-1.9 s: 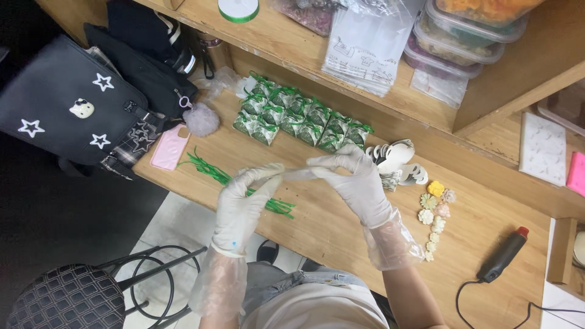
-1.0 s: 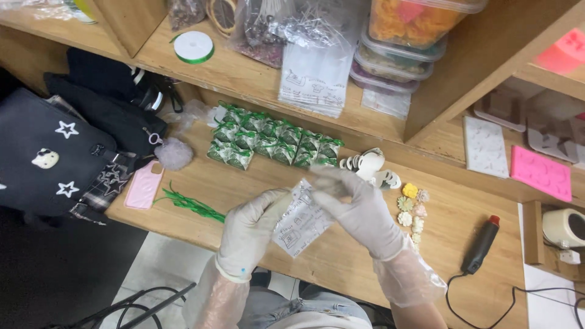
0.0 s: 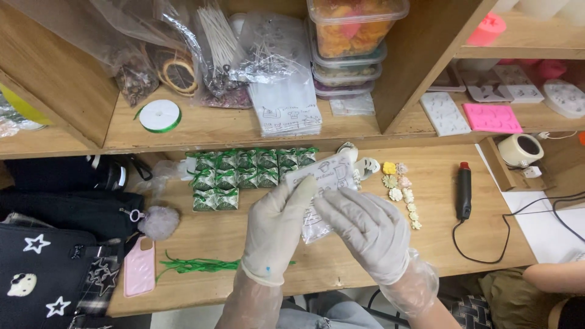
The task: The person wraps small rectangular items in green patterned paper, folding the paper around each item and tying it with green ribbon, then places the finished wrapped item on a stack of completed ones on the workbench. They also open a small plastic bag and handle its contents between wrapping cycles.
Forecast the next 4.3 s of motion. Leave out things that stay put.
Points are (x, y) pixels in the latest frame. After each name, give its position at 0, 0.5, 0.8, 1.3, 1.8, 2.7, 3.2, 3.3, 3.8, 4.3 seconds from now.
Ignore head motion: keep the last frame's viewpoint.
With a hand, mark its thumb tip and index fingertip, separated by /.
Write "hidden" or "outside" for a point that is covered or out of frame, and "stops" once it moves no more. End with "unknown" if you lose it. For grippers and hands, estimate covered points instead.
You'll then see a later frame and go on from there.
small printed plastic bag: (320, 190) (308, 138) (298, 137) (290, 115) (288, 113) stops
left hand: (304, 185)/(308, 174) (314, 162)/(296, 131) (314, 163)/(294, 136) (301, 162)/(291, 145) (300, 156)/(290, 132) (290, 133)/(236, 102) (269, 118)/(248, 99) (266, 116)/(249, 98) (286, 142)/(255, 107) (277, 137)/(250, 110)
right hand: (339, 224)/(322, 198) (339, 155)/(320, 129) (316, 160)/(296, 136) (279, 154)/(284, 115) (278, 159)/(286, 118) (312, 137)/(329, 103) (296, 151)/(316, 105) (296, 150)/(314, 103) (311, 136)/(327, 99) (305, 133)/(317, 105)

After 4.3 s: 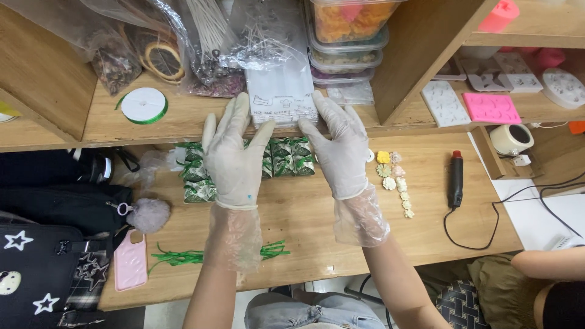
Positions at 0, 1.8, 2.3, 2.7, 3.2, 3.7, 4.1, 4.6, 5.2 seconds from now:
green patterned gift box with ribbon: (221, 191) (221, 191) (221, 191) (232, 203) (271, 255) (271, 240) (240, 253) (224, 253) (247, 246)
right hand: (302, 123)/(315, 93) (299, 214)/(298, 209) (236, 194)/(233, 179) (238, 198)/(241, 190) (284, 240)/(285, 235) (306, 227)/(304, 226) (299, 220)/(293, 218) (300, 203)/(298, 198) (276, 234)/(271, 227)

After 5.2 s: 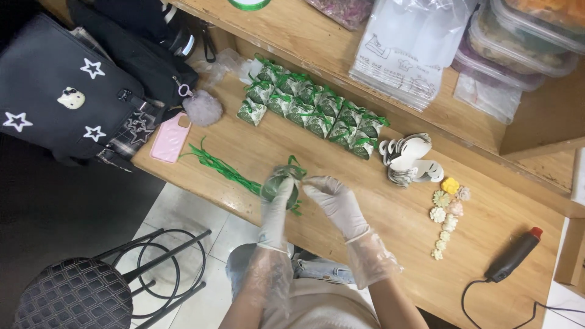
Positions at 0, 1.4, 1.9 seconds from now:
right hand: (310, 191)/(309, 182) (297, 177)/(300, 168) (298, 178)/(300, 167)

